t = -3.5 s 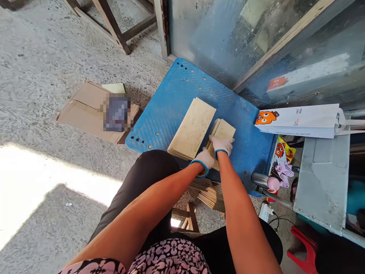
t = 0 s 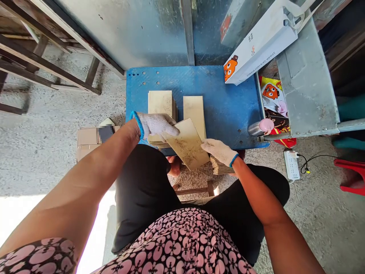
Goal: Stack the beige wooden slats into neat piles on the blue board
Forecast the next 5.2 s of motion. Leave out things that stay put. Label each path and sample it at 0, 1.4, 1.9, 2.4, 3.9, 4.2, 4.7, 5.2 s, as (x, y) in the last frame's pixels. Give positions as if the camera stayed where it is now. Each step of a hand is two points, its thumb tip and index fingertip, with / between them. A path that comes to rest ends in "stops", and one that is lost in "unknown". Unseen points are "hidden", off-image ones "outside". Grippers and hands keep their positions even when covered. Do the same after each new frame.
beige wooden slat: (188, 144) (192, 115) (194, 114) (196, 114) (206, 116) (206, 116) (206, 116) hidden
beige wooden slat: hidden hidden hidden hidden hidden (195, 168) (192, 141) (190, 118)
left hand: (173, 132)/(172, 133) (184, 119)/(185, 117) unknown
right hand: (200, 147)/(200, 147) (203, 128)/(202, 129) (205, 128)/(204, 131) (210, 126)/(209, 129) (219, 120)/(220, 125) (222, 119)/(223, 124) (217, 121)/(222, 128) (217, 124)/(220, 130)

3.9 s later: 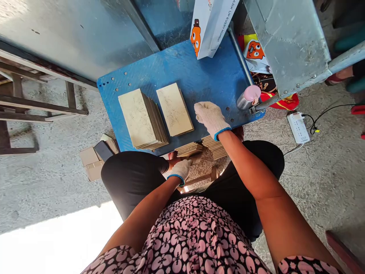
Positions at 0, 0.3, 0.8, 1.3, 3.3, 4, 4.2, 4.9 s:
beige wooden slat: hidden (187, 160) (178, 134) (170, 111) (172, 110) stops
left hand: (191, 169)/(192, 165) (180, 162)/(180, 164) unknown
right hand: (193, 105)/(196, 110) (195, 103)/(198, 108) (191, 106)/(198, 113) (194, 110)/(199, 116) (184, 126)/(187, 113) (184, 125)/(186, 113) (184, 123)/(190, 110) (192, 120)/(200, 106)

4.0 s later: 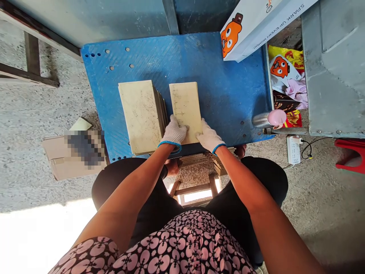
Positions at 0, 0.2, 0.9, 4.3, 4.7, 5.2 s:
left hand: (186, 127)/(175, 117) (188, 132)/(175, 112) (190, 183)/(191, 163) (175, 110)/(178, 112) (178, 118)/(179, 116) (195, 170)/(194, 157)
right hand: (197, 134)/(200, 119) (199, 132)/(206, 117) (212, 133)/(221, 118) (201, 126)/(204, 133) (202, 126)/(205, 132) (210, 124)/(214, 131)

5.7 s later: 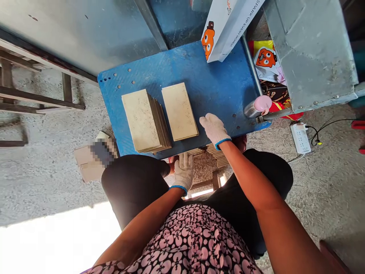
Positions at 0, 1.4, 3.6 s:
beige wooden slat: hidden (164, 145) (167, 104)
left hand: (190, 173)/(190, 158) (163, 141)/(162, 141) (170, 119)/(171, 116)

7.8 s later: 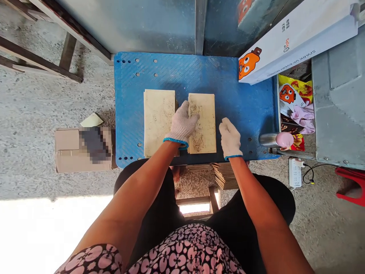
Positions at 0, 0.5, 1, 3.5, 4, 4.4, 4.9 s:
beige wooden slat: hidden hidden hidden (223, 149) (213, 129) (205, 124) (202, 122)
right hand: (220, 124)/(220, 121) (212, 173)/(212, 177) (213, 175)/(210, 166) (253, 142)/(252, 140) (221, 129)/(219, 129) unknown

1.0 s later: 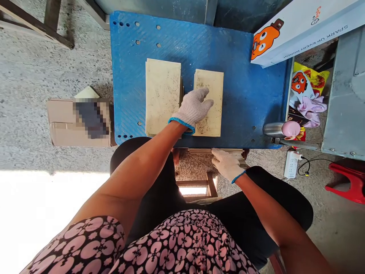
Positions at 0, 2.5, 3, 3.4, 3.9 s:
beige wooden slat: hidden (230, 131) (219, 112) (211, 105) (207, 103)
left hand: (209, 104)/(210, 96) (220, 141)/(217, 140) (218, 113)/(218, 113) (207, 109)/(205, 110) (202, 105)/(195, 101)
right hand: (213, 159)/(210, 151) (263, 125)/(262, 123) (227, 112)/(224, 113) unknown

